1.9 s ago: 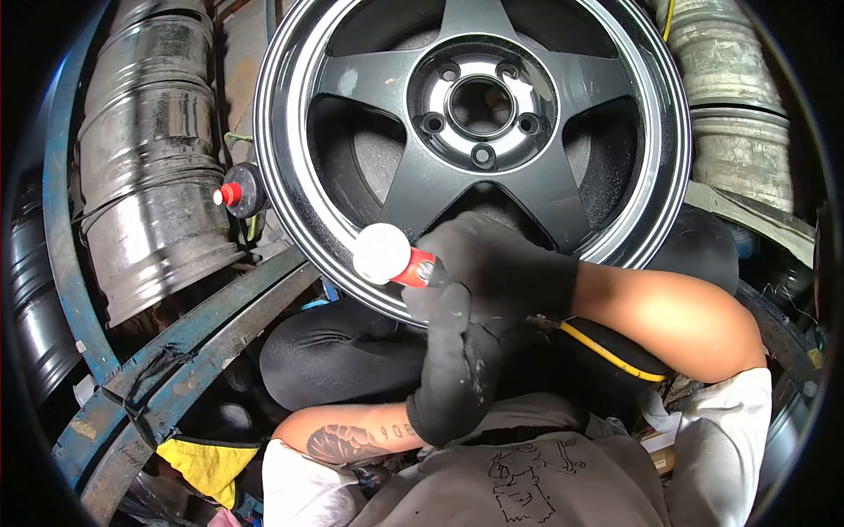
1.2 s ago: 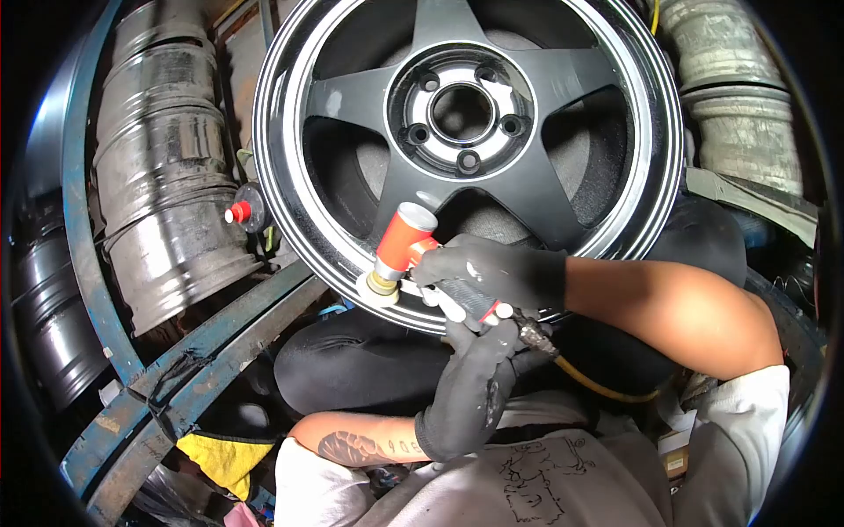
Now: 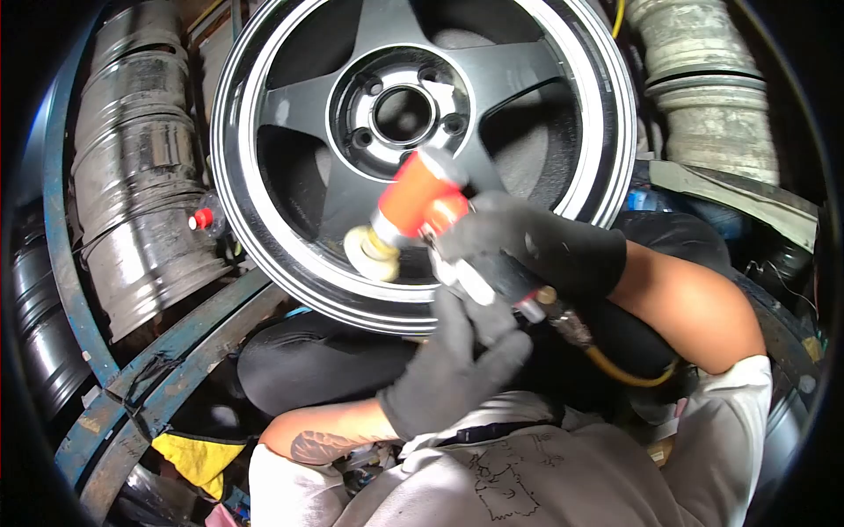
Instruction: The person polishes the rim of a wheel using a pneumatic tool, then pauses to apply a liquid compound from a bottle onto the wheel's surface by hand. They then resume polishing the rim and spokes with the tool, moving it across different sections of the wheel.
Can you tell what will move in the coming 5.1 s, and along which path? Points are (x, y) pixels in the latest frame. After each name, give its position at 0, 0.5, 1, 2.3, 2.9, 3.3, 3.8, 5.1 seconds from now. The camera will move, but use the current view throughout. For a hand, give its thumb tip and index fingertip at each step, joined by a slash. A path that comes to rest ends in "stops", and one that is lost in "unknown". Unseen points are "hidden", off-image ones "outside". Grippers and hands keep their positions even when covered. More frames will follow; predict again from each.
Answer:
red pneumatic polisher with yellow hose: (448, 221) (461, 65) (464, 77) (391, 170) (367, 259) (348, 248) (384, 260) (393, 260)
left hand: (516, 342)/(485, 280) (463, 242)/(422, 224) (455, 250)/(429, 236) (500, 340)/(489, 326) (500, 324)/(498, 286) (489, 317)/(478, 287) (519, 319)/(518, 280) (506, 307)/(515, 269)
right hand: (464, 271)/(440, 267) (446, 58)/(386, 90) (428, 121)/(390, 82) (369, 172)/(378, 216) (396, 329)/(383, 321) (391, 323)/(377, 315) (412, 328)/(394, 318) (419, 316)/(393, 304)

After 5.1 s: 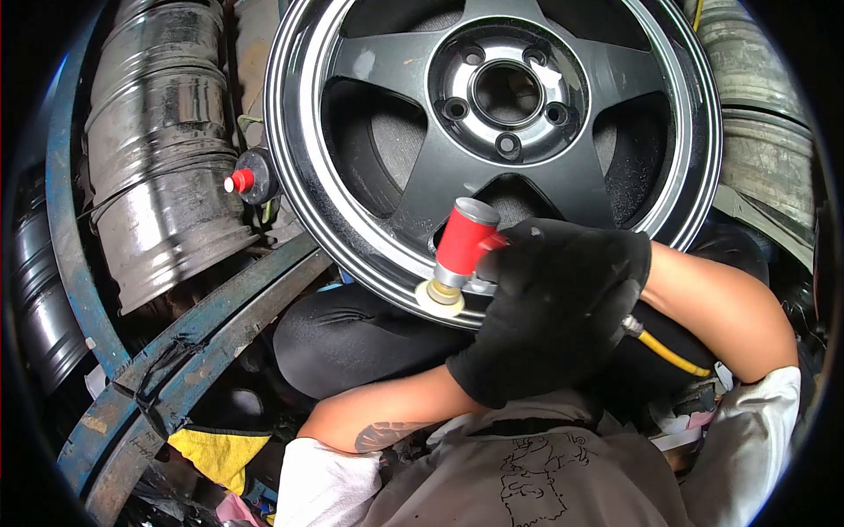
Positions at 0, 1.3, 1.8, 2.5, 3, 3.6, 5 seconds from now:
red pneumatic polisher with yellow hose: (489, 250) (563, 277) (477, 313) (487, 301) (460, 317) (449, 301) (481, 310)
left hand: (609, 314)/(624, 277) (630, 342)/(645, 329) (588, 374)/(607, 370) (588, 342)/(608, 330) (581, 395)/(606, 383) (588, 393)/(617, 378) (596, 392)/(620, 379)
right hand: (505, 313)/(475, 297) (575, 325)/(541, 291) (487, 354)/(471, 316) (479, 338)/(464, 301) (460, 351)/(450, 312) (451, 341)/(439, 313) (503, 338)/(483, 326)

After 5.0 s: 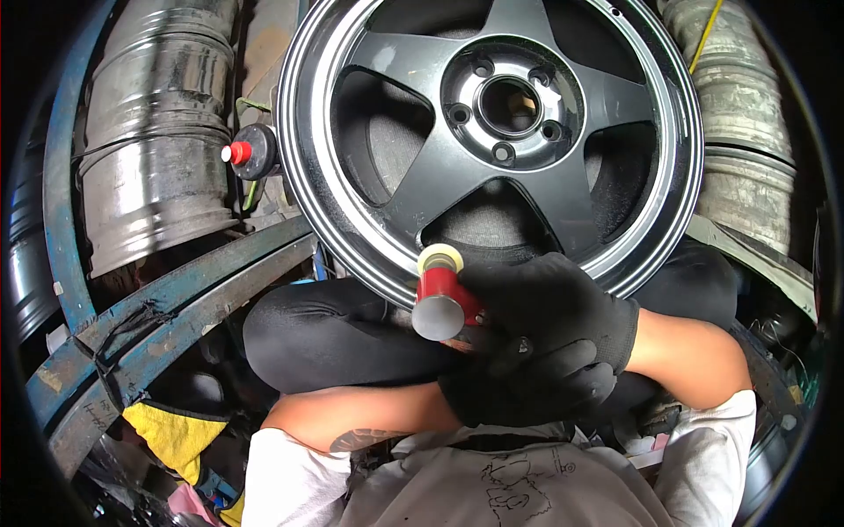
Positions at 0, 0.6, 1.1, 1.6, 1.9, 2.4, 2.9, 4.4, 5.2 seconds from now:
red pneumatic polisher with yellow hose: (464, 304) (507, 269) (472, 295) (501, 300) (490, 301) (512, 278) (490, 304) (662, 143) (523, 303)
left hand: (571, 396)/(596, 382) (578, 369)/(601, 352) (569, 385)/(589, 372) (575, 382)/(594, 371) (571, 381)/(588, 371) (575, 361)/(597, 347) (569, 397)/(586, 382) (591, 324)/(584, 331) (578, 339)/(599, 347)
right hand: (489, 328)/(468, 317) (518, 284)/(488, 273) (491, 303)/(464, 317) (527, 320)/(495, 310) (508, 343)/(478, 292) (524, 315)/(509, 279) (512, 347)/(487, 312) (662, 173)/(614, 163) (521, 331)/(513, 283)

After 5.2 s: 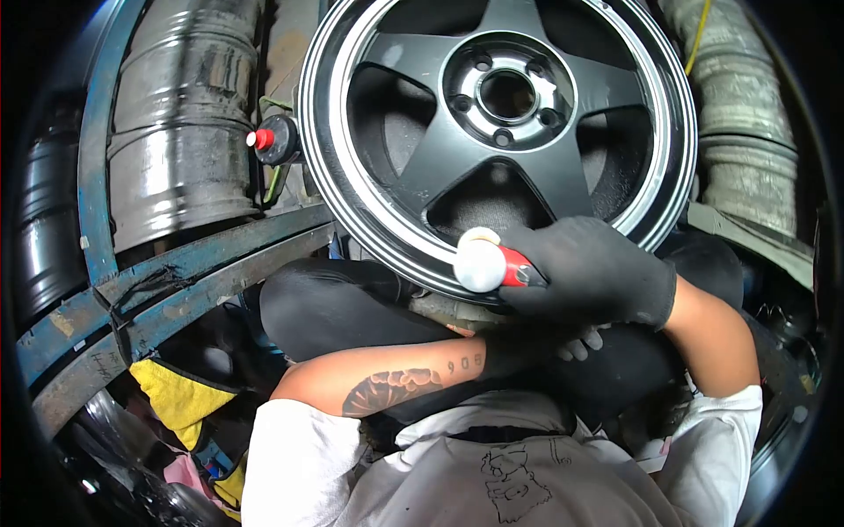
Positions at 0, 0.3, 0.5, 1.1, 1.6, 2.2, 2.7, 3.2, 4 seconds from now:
red pneumatic polisher with yellow hose: (516, 269) (493, 262) (448, 257) (544, 281) (514, 294) (497, 264) (507, 239) (412, 413) (433, 397)
black compound bottle with red cap: (278, 140) (278, 140) (278, 140) (278, 140) (278, 140) (278, 140) (278, 140) (278, 140) (293, 203)
left hand: (579, 320)/(601, 331) (589, 324)/(601, 346) (588, 336)/(597, 351) (566, 344)/(573, 331) (564, 339)/(573, 327) (536, 279)/(526, 262) (391, 431)/(444, 414) (255, 112)/(250, 104) (301, 162)/(310, 179)
right hand: (513, 294)/(507, 251) (473, 298)/(459, 247) (427, 289)/(419, 246) (538, 305)/(535, 267) (511, 305)/(508, 271) (493, 277)/(479, 239) (477, 296)/(461, 240) (413, 440)/(409, 416) (433, 363)/(438, 341)

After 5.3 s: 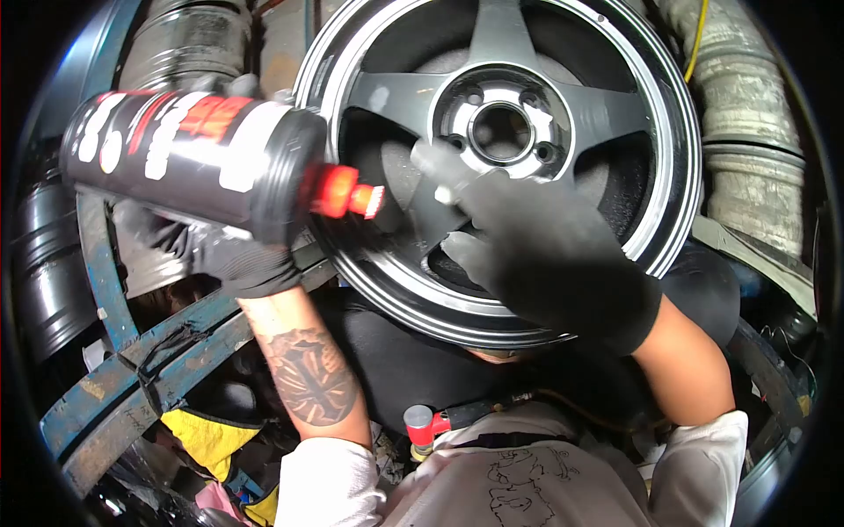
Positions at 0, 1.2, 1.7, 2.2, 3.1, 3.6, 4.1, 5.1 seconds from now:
black compound bottle with red cap: (204, 161) (199, 154) (205, 150) (201, 176) (263, 194) (268, 170) stops
left hand: (112, 220)/(183, 83) (148, 180)/(176, 105) (149, 164)/(181, 103) (157, 169)/(182, 135) (238, 158)/(243, 164) (232, 129)/(222, 152) (247, 103)/(258, 90) (238, 113)/(233, 84)
right hand: (471, 248)/(445, 164) (421, 273)/(387, 183) (442, 276)/(388, 201) (455, 272)/(423, 272) (490, 302)/(477, 291) (465, 304)/(449, 295) (492, 306)/(470, 297) (485, 317)/(427, 291)

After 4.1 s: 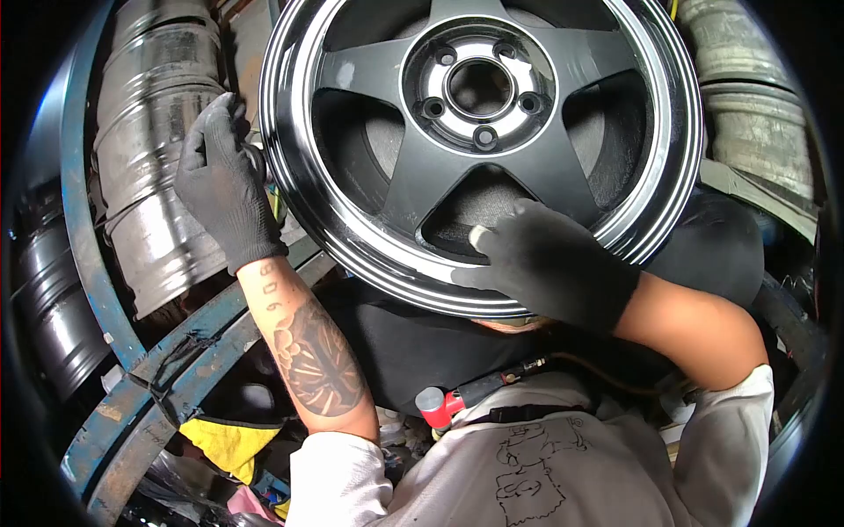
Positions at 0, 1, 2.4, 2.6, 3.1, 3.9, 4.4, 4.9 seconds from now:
red pneumatic polisher with yellow hose: (459, 401) (459, 401) (459, 401) (459, 401) (466, 400) (478, 440) (500, 475) (424, 417)
left hand: (204, 107)/(216, 92) (194, 118)/(190, 92) (164, 221)/(177, 177) (365, 363)/(368, 372) (466, 418)/(432, 410) (461, 444)/(448, 435) (488, 476)/(467, 461) (416, 392)/(373, 376)
right hand: (493, 272)/(468, 266) (486, 285)/(420, 265) (538, 282)/(527, 278) (532, 297)/(529, 286) (521, 307)/(515, 294) (488, 403)/(442, 374) (442, 424)/(422, 402) (454, 465)/(428, 379)

